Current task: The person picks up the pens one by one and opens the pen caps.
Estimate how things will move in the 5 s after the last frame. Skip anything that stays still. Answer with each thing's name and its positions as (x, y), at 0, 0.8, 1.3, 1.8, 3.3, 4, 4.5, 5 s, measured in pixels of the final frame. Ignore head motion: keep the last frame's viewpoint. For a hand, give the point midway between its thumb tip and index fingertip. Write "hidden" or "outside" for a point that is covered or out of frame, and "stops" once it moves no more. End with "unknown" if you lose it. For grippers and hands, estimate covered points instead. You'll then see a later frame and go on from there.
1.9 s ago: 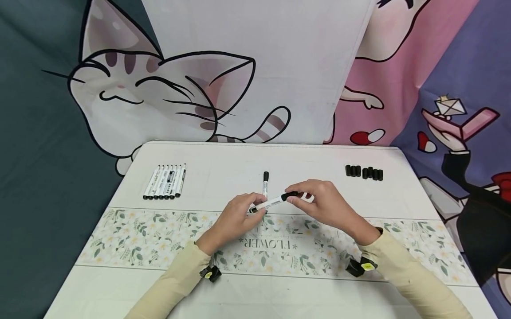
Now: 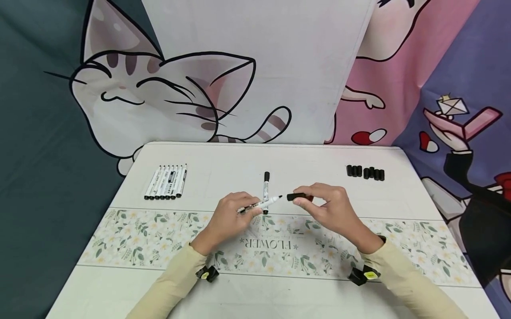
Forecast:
white marker pen: (260, 204) (207, 172) (166, 163) (150, 166) (152, 177) stops
black pen cap: (296, 197) (322, 174) (338, 170) (353, 168) (391, 154) (397, 159) (390, 169) (386, 174)
left hand: (261, 207) (206, 176) (163, 166) (144, 170) (143, 177) (174, 172) (212, 182) (243, 188)
right hand: (293, 200) (323, 177) (339, 173) (356, 170) (394, 157) (403, 161) (395, 170) (395, 172)

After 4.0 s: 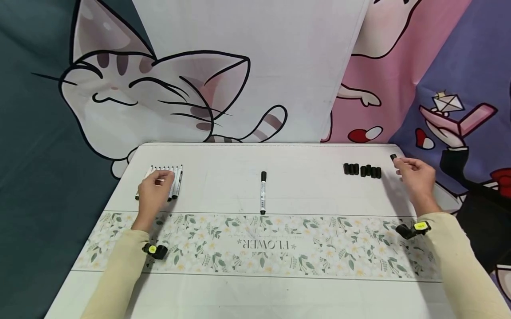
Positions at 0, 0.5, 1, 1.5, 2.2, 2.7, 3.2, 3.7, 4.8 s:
black pen cap: (394, 158) (387, 167) (383, 172) stops
white marker pen: (263, 197) (263, 197) (263, 197) (263, 197) (262, 197) (262, 191) (260, 195) (262, 204) (262, 211)
black pen cap: (263, 176) (263, 176) (263, 176) (263, 176) (263, 176) (270, 177) (278, 185) (282, 197) (282, 206)
left hand: (170, 174) (208, 184) (240, 188) (261, 187) (264, 195) (261, 194) (261, 198) (262, 206) (265, 215)
right hand: (400, 159) (392, 168) (392, 169) (382, 155) (331, 165) (313, 173) (297, 180) (282, 197) (281, 208)

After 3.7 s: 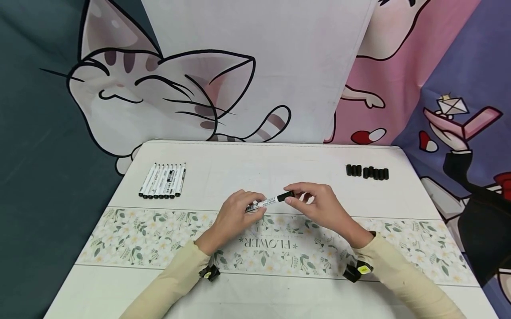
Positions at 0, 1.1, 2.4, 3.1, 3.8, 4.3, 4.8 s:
white marker pen: (265, 203) (265, 210) (230, 193) (171, 166) (141, 167) (143, 176) (144, 175)
black pen cap: (285, 196) (284, 206) (304, 194) (316, 195) (338, 187) (363, 180) (387, 169)
left hand: (265, 205) (267, 214) (231, 196) (167, 165) (135, 170) (136, 176) (139, 177)
right hand: (285, 196) (284, 207) (304, 198) (317, 198) (340, 190) (366, 183) (389, 172)

